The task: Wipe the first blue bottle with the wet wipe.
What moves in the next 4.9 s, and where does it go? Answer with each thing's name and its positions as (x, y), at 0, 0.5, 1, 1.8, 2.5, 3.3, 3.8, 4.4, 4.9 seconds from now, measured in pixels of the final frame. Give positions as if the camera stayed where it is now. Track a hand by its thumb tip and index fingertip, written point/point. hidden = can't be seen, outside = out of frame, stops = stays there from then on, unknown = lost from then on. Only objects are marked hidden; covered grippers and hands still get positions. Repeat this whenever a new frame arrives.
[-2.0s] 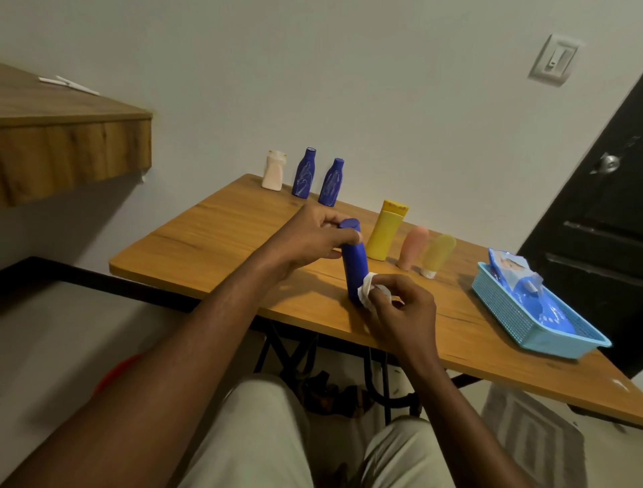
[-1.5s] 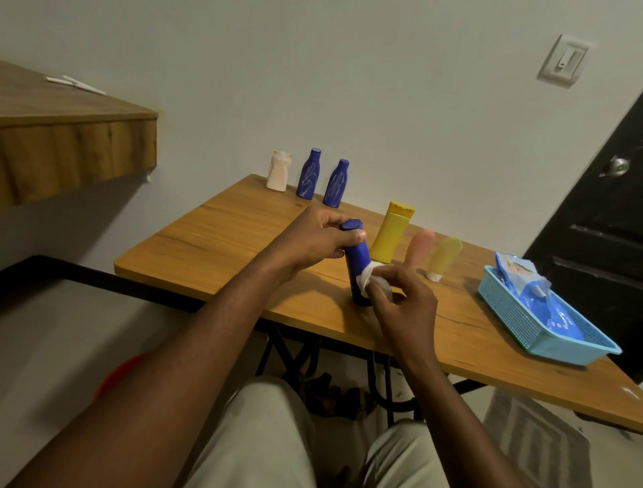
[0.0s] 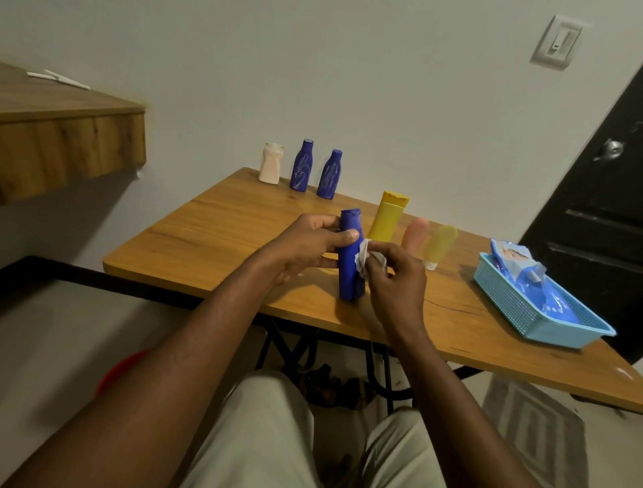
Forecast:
white wet wipe: (366, 258) (370, 236) (383, 244) (374, 248) (377, 243) (375, 246) (386, 234) (382, 211) (369, 231)
left hand: (356, 234)/(359, 226) (364, 250)/(369, 227) (366, 253)/(379, 229) (353, 244)/(362, 208) (361, 248)/(373, 219) (363, 248)/(375, 222) (366, 251)/(379, 224) (367, 252)/(380, 230) (363, 247)/(377, 223)
right hand: (372, 254)/(365, 243) (373, 240)/(371, 229) (389, 238)/(383, 226) (384, 242)/(381, 231) (388, 235)/(382, 226) (386, 235)/(383, 221) (388, 244)/(380, 217) (381, 237)/(375, 211) (379, 224)/(372, 204)

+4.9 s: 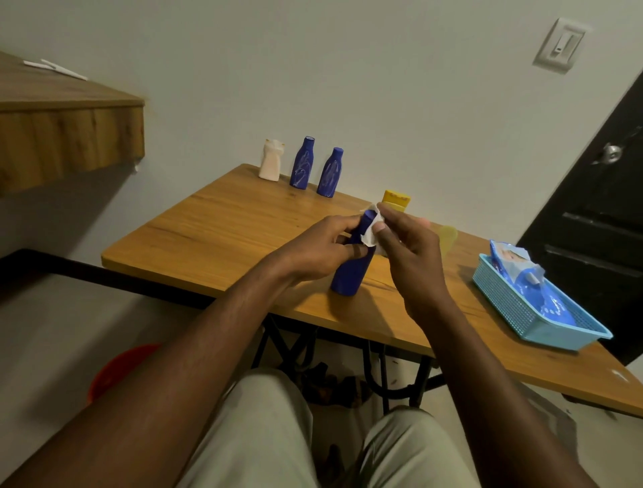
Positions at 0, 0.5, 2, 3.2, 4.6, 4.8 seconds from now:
plain blue bottle: (355, 256) (356, 255) (348, 235) (348, 233) (373, 241) (378, 251)
white wet wipe: (372, 230) (373, 246) (370, 289) (366, 283) (381, 271) (401, 245)
left hand: (365, 246)/(379, 222) (361, 247)/(365, 220) (364, 229)/(348, 229) (361, 224)/(348, 225) (388, 240)/(383, 227) (388, 250)/(391, 243)
right hand: (382, 223)/(375, 203) (384, 240)/(379, 227) (382, 270)/(382, 259) (377, 270)/(379, 259) (393, 244)/(391, 235) (404, 230)/(401, 218)

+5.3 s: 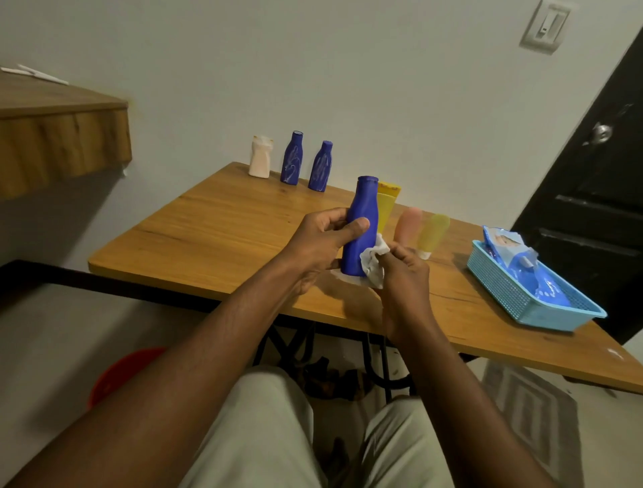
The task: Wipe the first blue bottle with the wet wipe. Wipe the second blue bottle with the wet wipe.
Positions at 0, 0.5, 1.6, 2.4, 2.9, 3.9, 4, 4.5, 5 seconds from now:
plain blue bottle: (361, 227) (357, 223) (345, 194) (350, 201) (350, 202) (355, 184) stops
blue bottle with white markings: (320, 167) (320, 167) (320, 167) (320, 167) (320, 167) (320, 167) (320, 167) (322, 167) (329, 156)
white wet wipe: (373, 262) (355, 282) (385, 241) (373, 237) (369, 233) (355, 119) (351, 121) (353, 146) (356, 137)
left hand: (365, 222)/(366, 215) (361, 218)/(365, 211) (343, 193)/(343, 181) (349, 202)/(351, 191) (347, 206)/(345, 189) (326, 131)/(321, 124) (330, 132)/(323, 122) (334, 154)/(329, 150) (341, 132)/(333, 120)
right hand: (377, 242)/(365, 241) (373, 267)/(358, 261) (392, 223)/(395, 223) (377, 224)/(377, 223) (373, 219)/(373, 218) (357, 109)/(357, 106) (354, 113)/(354, 112) (355, 140)/(356, 138) (359, 129)/(359, 129)

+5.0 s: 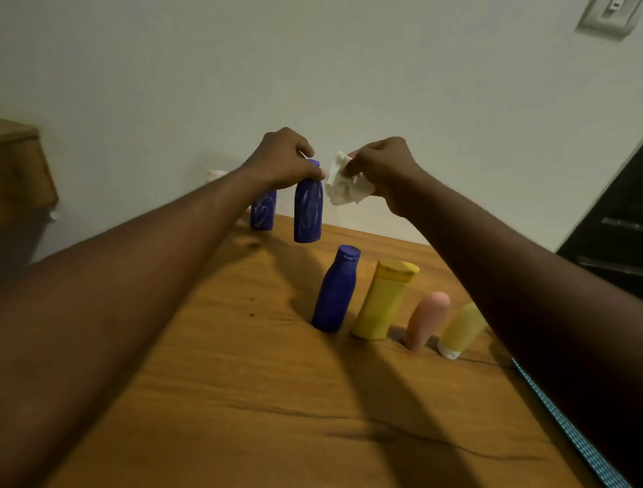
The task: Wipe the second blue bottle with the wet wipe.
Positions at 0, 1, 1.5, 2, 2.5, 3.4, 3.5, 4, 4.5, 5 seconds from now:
blue bottle with white markings: (308, 204) (342, 400) (359, 463) (365, 480) (368, 479) stops
white wet wipe: (346, 181) (392, 385) (387, 417) (383, 439) (389, 428) (400, 410) (401, 407) (411, 430) stops
left hand: (324, 172)/(312, 152) (385, 328)/(355, 285) (396, 377)/(365, 327) (402, 387)/(385, 342) (404, 388)/(385, 341) (403, 390)/(391, 341) (405, 390)/(390, 340) (404, 391)/(395, 342) (406, 393)/(393, 342) (403, 391)/(391, 337)
right hand: (349, 171)/(349, 169) (397, 339)/(378, 331) (393, 424)/(387, 374) (396, 429)/(397, 399) (412, 412)/(404, 373) (411, 424)/(398, 383) (417, 414)/(403, 370) (410, 468)/(424, 374) (387, 467)/(398, 368) (385, 465)/(394, 370)

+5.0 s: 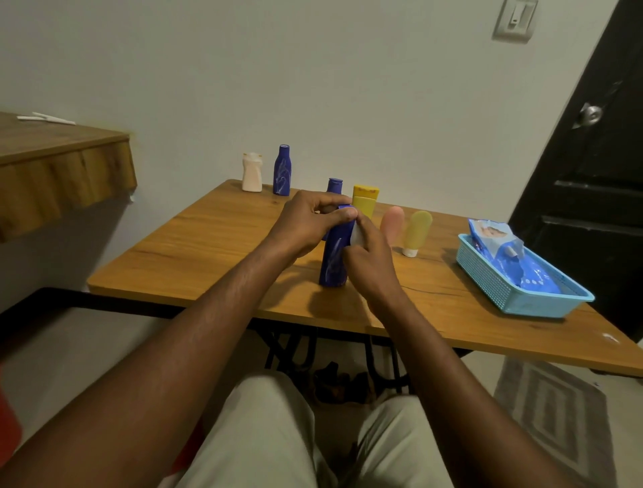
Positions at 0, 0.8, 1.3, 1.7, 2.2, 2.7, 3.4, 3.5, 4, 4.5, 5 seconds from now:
white wet wipe: (357, 233) (353, 262) (341, 278) (341, 255) (333, 252) (326, 264) (332, 288) (335, 284) (338, 275) (351, 268) (356, 224)
left hand: (351, 208)/(349, 195) (352, 209)/(350, 196) (352, 210)/(348, 197) (353, 212)/(344, 198) (353, 215)/(345, 203) (355, 214)/(345, 201) (355, 214)/(345, 203) (355, 213)/(345, 202) (355, 212)/(345, 202) (344, 212)/(358, 197) (351, 211)/(362, 198)
right hand: (345, 247)/(349, 206) (341, 277)/(338, 248) (351, 279)/(344, 256) (352, 245)/(356, 232) (346, 240)/(346, 231) (334, 259)/(334, 253) (345, 280)/(340, 279) (348, 277)/(344, 276) (352, 268)/(348, 261) (367, 256)/(361, 242) (371, 211)/(373, 198)

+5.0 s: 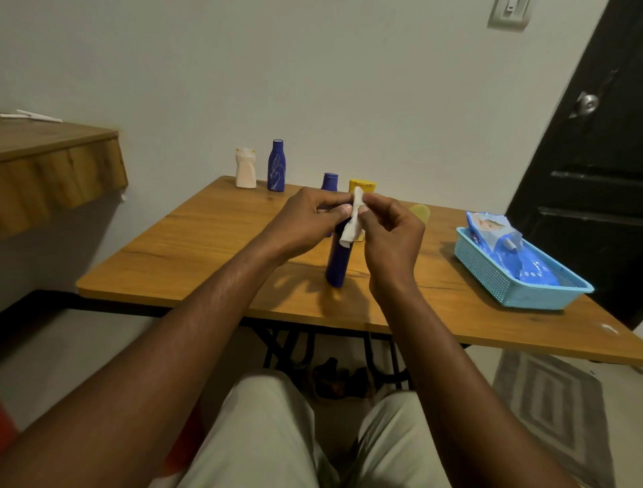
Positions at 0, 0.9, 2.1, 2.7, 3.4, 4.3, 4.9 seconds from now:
white wet wipe: (353, 219) (351, 266) (350, 257) (350, 249) (361, 216) (356, 221) hidden
left hand: (347, 207)/(358, 193) (361, 211)/(356, 196) (356, 218)/(354, 192) (357, 218)/(355, 193) (355, 218)/(357, 194) (350, 218)/(355, 191) (339, 218)/(348, 202)
right hand: (368, 206)/(369, 192) (356, 251)/(347, 239) (369, 231)/(341, 236) (377, 221)/(343, 221) (388, 197)/(363, 190) (379, 204)/(351, 197) (338, 197)/(340, 180)

